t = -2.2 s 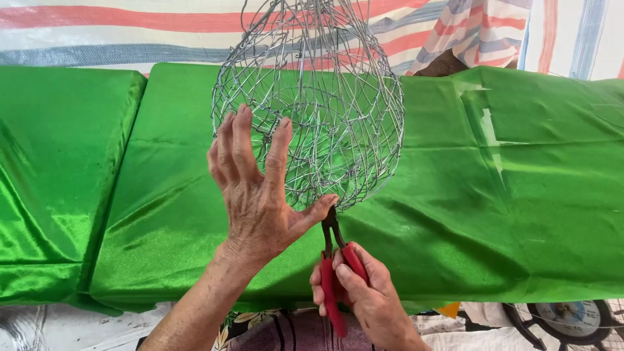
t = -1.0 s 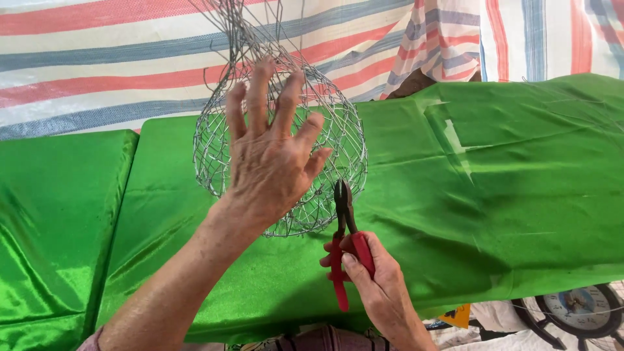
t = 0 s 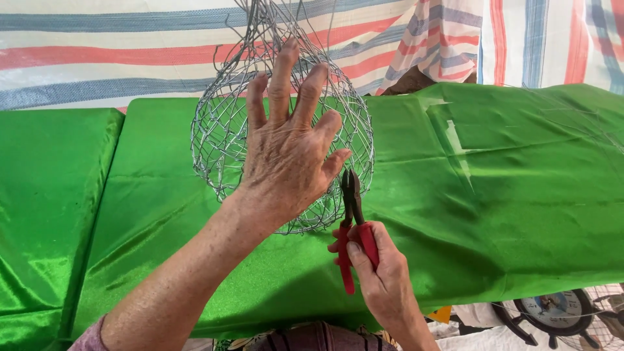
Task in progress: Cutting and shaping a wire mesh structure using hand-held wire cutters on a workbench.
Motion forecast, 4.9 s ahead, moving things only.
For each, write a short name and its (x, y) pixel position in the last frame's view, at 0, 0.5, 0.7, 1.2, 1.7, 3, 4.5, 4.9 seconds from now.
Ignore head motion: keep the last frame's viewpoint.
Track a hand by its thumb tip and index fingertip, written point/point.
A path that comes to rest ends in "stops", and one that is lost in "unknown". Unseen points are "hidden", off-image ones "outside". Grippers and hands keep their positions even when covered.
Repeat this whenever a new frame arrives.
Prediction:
woven wire mesh basket: (283, 137) (280, 136) (281, 138) (282, 139) (286, 133) (268, 129) (274, 130) (273, 131)
red-handled wire cutters: (354, 226) (369, 220) (363, 236) (410, 155) (395, 135) (349, 266) (316, 283) (314, 274)
left hand: (346, 156)/(324, 135) (344, 157)/(327, 135) (345, 158)/(325, 138) (162, 176)/(144, 157) (171, 148)/(190, 127) (256, 227)/(227, 200) (271, 217)/(249, 214) (271, 220)/(250, 216)
right hand: (350, 245)/(344, 240) (368, 239)/(367, 241) (362, 256)/(353, 250) (401, 162)/(400, 157) (389, 143)/(389, 138) (352, 289)/(341, 286) (327, 300)/(312, 296) (323, 283)/(310, 283)

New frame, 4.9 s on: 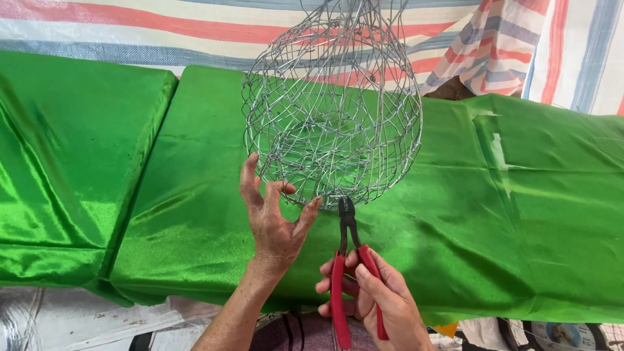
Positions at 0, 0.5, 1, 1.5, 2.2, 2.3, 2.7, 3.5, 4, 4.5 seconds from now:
red-handled wire cutters: (351, 258) (354, 257) (361, 260) (362, 267) (351, 241) (355, 244) (354, 237) (359, 250) (333, 246) (329, 236)
left hand: (317, 199)/(294, 192) (318, 200)/(296, 195) (318, 200)/(296, 198) (314, 197)/(297, 179) (310, 199)/(294, 196) (311, 199)/(294, 196) (309, 196)/(290, 195) (310, 196)/(291, 193) (300, 194)/(291, 199) (301, 194)/(290, 200)
right hand: (359, 268)/(346, 266) (359, 264)/(347, 269) (370, 266)/(347, 262) (365, 284)/(356, 289) (362, 254)/(347, 253) (366, 258)/(354, 262) (360, 246)/(354, 252) (369, 267)/(360, 271) (342, 261)/(330, 263) (332, 243)/(322, 249)

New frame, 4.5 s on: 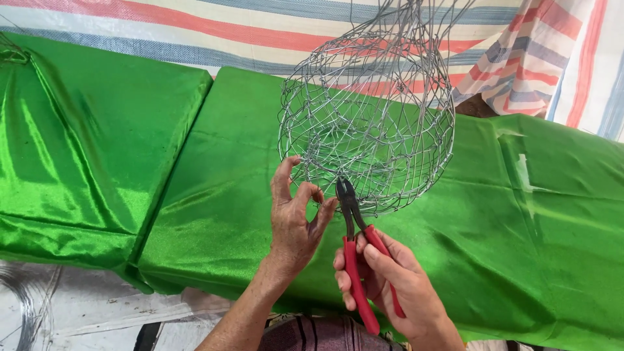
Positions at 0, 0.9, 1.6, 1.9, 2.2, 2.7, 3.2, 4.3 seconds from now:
woven wire mesh basket: (368, 122) (377, 117) (379, 115) (360, 118) (355, 118) (378, 119) (379, 114) (367, 119)
red-handled wire cutters: (360, 240) (457, 222) (481, 160) (452, 191) (438, 195) (409, 235) (392, 226) (387, 221)
left hand: (333, 197)/(320, 202) (307, 193)/(293, 166) (274, 120)/(289, 111) (276, 89)/(290, 89) (276, 85)/(261, 81) (400, 128)/(374, 40) (387, 118)/(367, 79) (395, 123)/(379, 123)
right hand: (364, 247)/(352, 252) (456, 235)/(438, 226) (473, 165)/(473, 159) (440, 204)/(438, 197) (430, 208)/(427, 202) (406, 256)/(393, 246) (391, 246)/(379, 234) (386, 240)/(373, 230)

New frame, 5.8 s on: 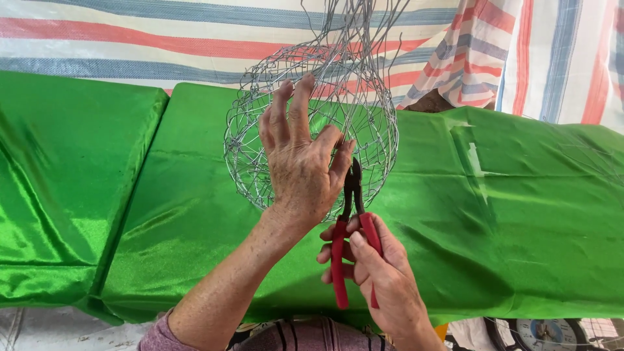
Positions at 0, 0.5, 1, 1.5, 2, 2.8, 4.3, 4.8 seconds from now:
red-handled wire cutters: (354, 222) (368, 227) (360, 242) (386, 238) (372, 236) (364, 227) (387, 218) (403, 226)
left hand: (351, 136)/(334, 144) (353, 140)/(337, 146) (349, 132)/(333, 140) (342, 130)/(332, 134) (342, 141)/(335, 132) (347, 142)/(335, 141) (350, 147)/(340, 153) (324, 127)/(329, 97)
right hand: (353, 236)/(343, 234) (378, 232)/(359, 231) (362, 260)/(349, 251) (390, 252)/(377, 247) (374, 257)/(363, 252) (368, 243)/(357, 241) (388, 235)/(385, 237) (403, 242)/(395, 239)

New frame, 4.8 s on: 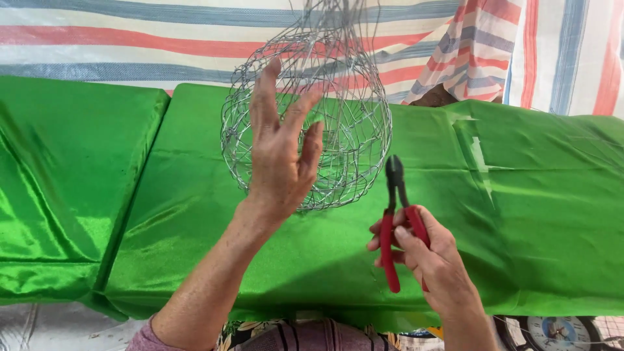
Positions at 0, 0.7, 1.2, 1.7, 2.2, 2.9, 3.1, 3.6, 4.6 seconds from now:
woven wire mesh basket: (307, 119) (301, 121) (302, 119) (293, 122) (279, 126) (278, 128) (279, 129) (284, 124) (283, 130)
red-handled wire cutters: (399, 214) (409, 155) (395, 141) (380, 185) (372, 203) (382, 227) (386, 224) (396, 214) (397, 195)
left hand: (316, 116)/(319, 86) (225, 155)/(203, 138) (248, 153)/(221, 138) (209, 110)/(208, 95) (177, 110)/(179, 93) (272, 193)/(247, 176) (272, 181)/(245, 159) (311, 142)/(292, 124) (312, 169)/(282, 151)
right hand: (399, 230)/(391, 227) (401, 163)/(405, 157) (386, 146)/(390, 141) (373, 197)/(370, 190) (371, 220)/(364, 212) (381, 246)/(371, 241) (385, 243)/(376, 236) (394, 232)/(386, 226) (402, 214)/(390, 210)

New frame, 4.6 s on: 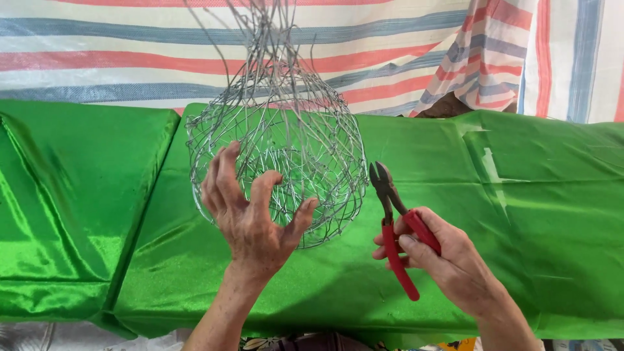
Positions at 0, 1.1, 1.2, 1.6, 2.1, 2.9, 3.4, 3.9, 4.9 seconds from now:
woven wire mesh basket: (278, 159) (270, 174) (274, 174) (273, 165) (290, 138) (302, 151) (307, 160) (307, 160) (316, 157)
red-handled wire cutters: (398, 220) (508, 266) (516, 267) (405, 238) (405, 168) (401, 211) (392, 273) (345, 288) (398, 260)
left hand: (308, 197)/(278, 179) (271, 244)/(248, 232) (271, 240)/(250, 227) (244, 209)/(228, 200) (226, 171)/(218, 150) (249, 144)/(255, 116) (267, 236)/(251, 212) (279, 249)/(266, 230) (356, 164)/(296, 102)
right hand: (403, 240)/(391, 236) (522, 292)/(483, 276) (531, 304)/(492, 279) (410, 257)/(390, 254) (401, 177)/(396, 174) (395, 222)/(392, 214) (391, 294)/(384, 290) (347, 307)/(340, 301) (398, 276)/(386, 268)

